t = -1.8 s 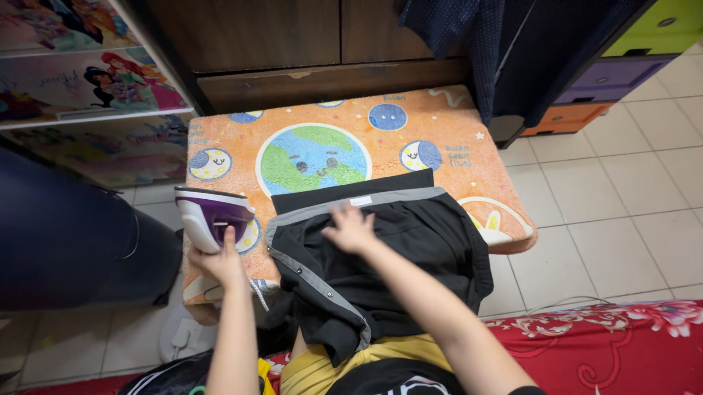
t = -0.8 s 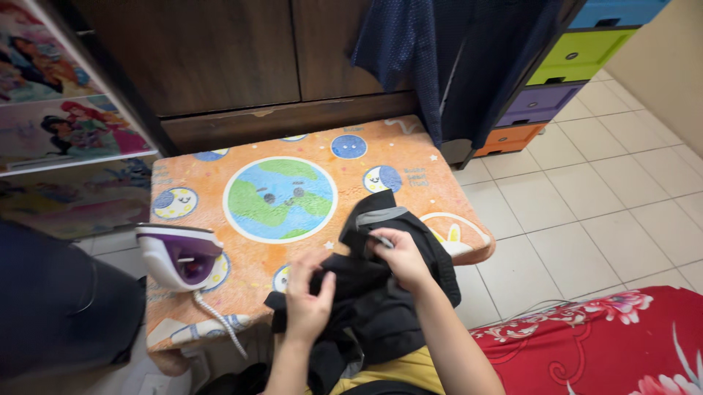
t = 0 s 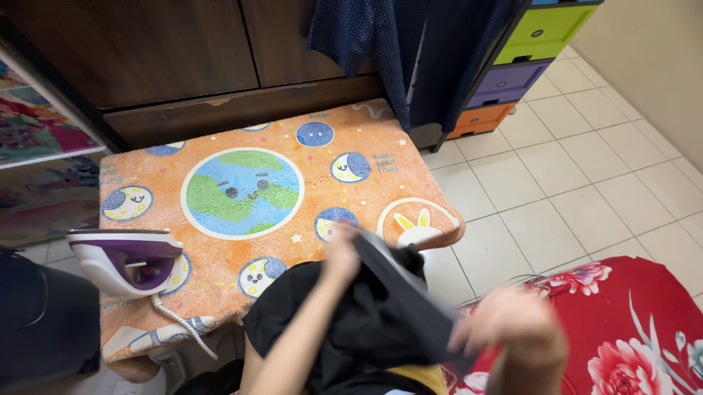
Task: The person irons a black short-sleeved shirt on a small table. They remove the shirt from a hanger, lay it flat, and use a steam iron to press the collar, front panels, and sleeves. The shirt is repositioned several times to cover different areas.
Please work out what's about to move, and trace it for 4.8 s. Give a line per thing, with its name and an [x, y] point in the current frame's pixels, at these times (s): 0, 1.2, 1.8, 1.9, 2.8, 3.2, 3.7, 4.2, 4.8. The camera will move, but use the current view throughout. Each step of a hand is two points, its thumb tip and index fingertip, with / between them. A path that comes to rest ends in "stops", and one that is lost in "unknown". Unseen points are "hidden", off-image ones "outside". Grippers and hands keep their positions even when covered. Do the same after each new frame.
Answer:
purple and white steam iron: [127, 261] [127, 261] [127, 261] [127, 261] [117, 258] [198, 190] [288, 191] [296, 187] [304, 182]
black shirt with grey trim: [351, 313] [313, 265] stops
left hand: [351, 235]/[360, 226] [220, 195]/[219, 195] [224, 194]/[214, 182] [231, 192]/[225, 179] [137, 262]/[87, 281] [202, 211]/[174, 193] [308, 192]/[294, 178] [314, 184]/[301, 172] [323, 180]/[310, 168]
right hand: [497, 326]/[472, 336] [366, 173]/[371, 173] [336, 178]/[332, 167] [302, 208]/[297, 187] [339, 211]/[344, 188] [340, 210]/[344, 190] [344, 207]/[354, 183] [356, 204]/[370, 187] [370, 203]/[372, 192]

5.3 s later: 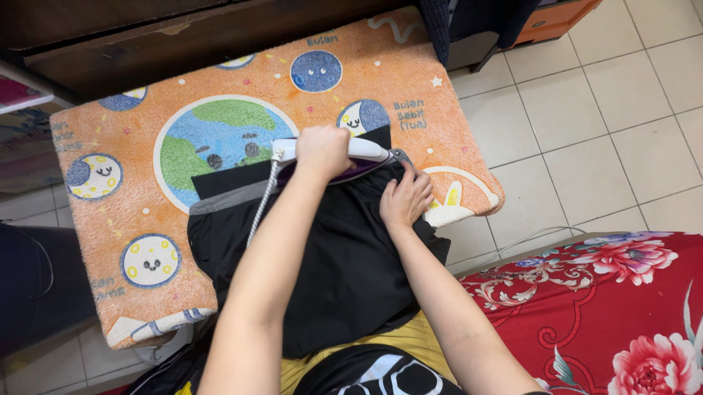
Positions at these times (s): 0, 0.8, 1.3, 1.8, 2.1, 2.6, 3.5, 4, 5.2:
purple and white steam iron: [330, 159] [335, 145] [292, 164] [246, 180] [248, 179] [279, 167] [157, 212] [154, 194] [232, 174]
left hand: [351, 166]/[339, 147] [358, 144]/[347, 132] [319, 172]/[297, 153] [273, 188]/[254, 167] [276, 187]/[255, 167] [304, 174]/[284, 154] [188, 217]/[162, 200] [184, 202]/[158, 182] [255, 184]/[239, 162]
right hand: [393, 181]/[406, 163] [378, 184]/[379, 167] [379, 184]/[377, 169] [373, 187]/[374, 169] [349, 196]/[345, 173] [350, 191]/[351, 166] stops

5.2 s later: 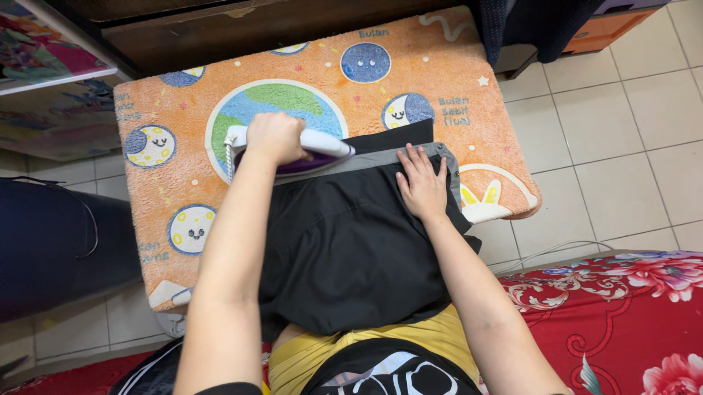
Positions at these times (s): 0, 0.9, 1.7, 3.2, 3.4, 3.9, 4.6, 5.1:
purple and white steam iron: [288, 149] [314, 145] [326, 147] [371, 141] [372, 140] [378, 147] [389, 150] [393, 135]
left hand: [310, 160]/[296, 138] [336, 157]/[321, 134] [346, 157]/[332, 136] [395, 146]/[378, 131] [396, 146]/[380, 131] [400, 154]/[388, 136] [408, 156]/[397, 140] [409, 132]/[404, 123]
right hand: [398, 175]/[400, 152] [400, 173]/[402, 150] [402, 172]/[405, 150] [426, 170]/[442, 148] [428, 169]/[445, 147] [428, 167]/[450, 146] [433, 171]/[455, 143] [433, 172]/[455, 143]

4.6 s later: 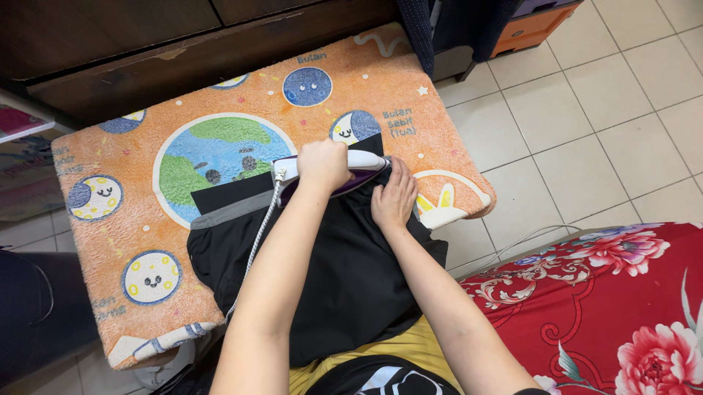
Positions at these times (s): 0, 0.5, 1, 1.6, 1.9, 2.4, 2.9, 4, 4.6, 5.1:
purple and white steam iron: [330, 172] [334, 157] [326, 183] [332, 162] [292, 183] [250, 206] [249, 185] [270, 180] [167, 228] [149, 207]
left hand: [349, 176]/[337, 161] [349, 152]/[343, 143] [345, 182]/[334, 170] [347, 159]/[342, 151] [319, 187]/[295, 171] [277, 212]/[257, 194] [277, 190]/[256, 172] [292, 184]/[274, 166] [198, 230]/[171, 215] [181, 204]/[152, 194]
right hand: [380, 186]/[396, 156] [380, 186]/[396, 156] [378, 189]/[394, 158] [376, 188]/[386, 159] [374, 189]/[373, 167] [349, 201]/[341, 177] [345, 201]/[341, 175] [346, 196]/[342, 172] [298, 203]/[295, 171] [283, 208]/[281, 178]

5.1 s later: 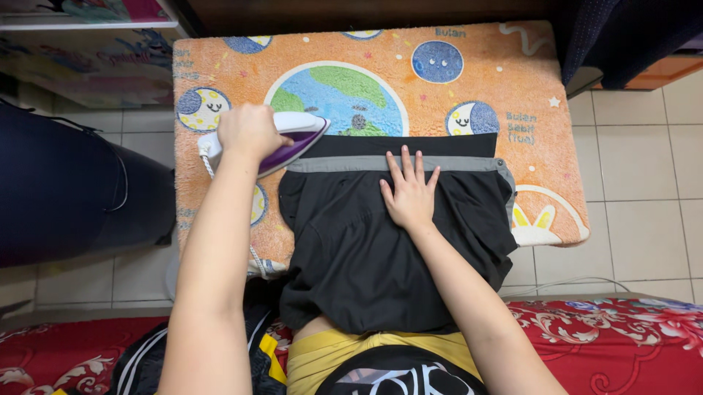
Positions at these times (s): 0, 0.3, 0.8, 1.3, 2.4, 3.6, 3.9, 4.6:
purple and white steam iron: [263, 139] [268, 144] [320, 158] [292, 170] [384, 160] [392, 161] [400, 161] [453, 154]
left hand: [293, 146]/[268, 128] [292, 158]/[275, 134] [342, 169]/[326, 145] [317, 181]/[304, 154] [403, 175]/[390, 150] [410, 173]/[397, 150] [417, 173]/[405, 149] [463, 150]/[464, 145]
right hand: [382, 182]/[390, 152] [382, 182]/[390, 153] [392, 193]/[402, 162] [459, 193]/[472, 165] [462, 194]/[475, 168] [462, 195]/[476, 168] [474, 190]/[496, 169] [484, 188]/[511, 173]

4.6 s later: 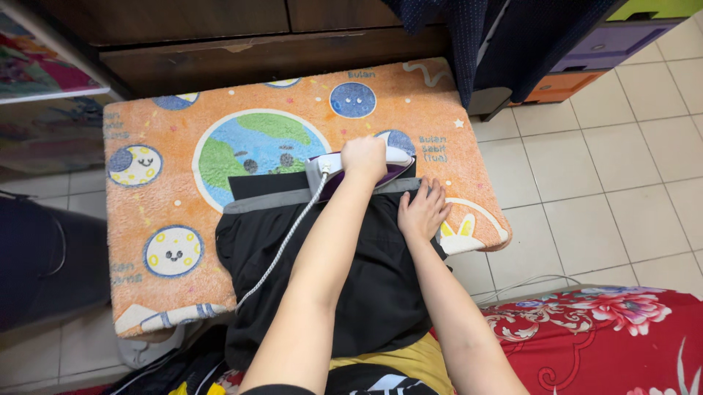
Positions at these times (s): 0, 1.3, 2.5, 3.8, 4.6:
purple and white steam iron: [362, 168] [117, 289] [112, 325] stops
black shirt with grey trim: [346, 266] [311, 355] [322, 392] [376, 311] [360, 269]
left hand: [374, 164]/[375, 159] [139, 283]/[122, 288] outside [205, 272]/[200, 264] [245, 304]/[243, 288]
right hand: [406, 196]/[427, 179] [403, 337]/[366, 290] [357, 368]/[346, 348] [602, 264]/[612, 245] [440, 308]/[429, 291]

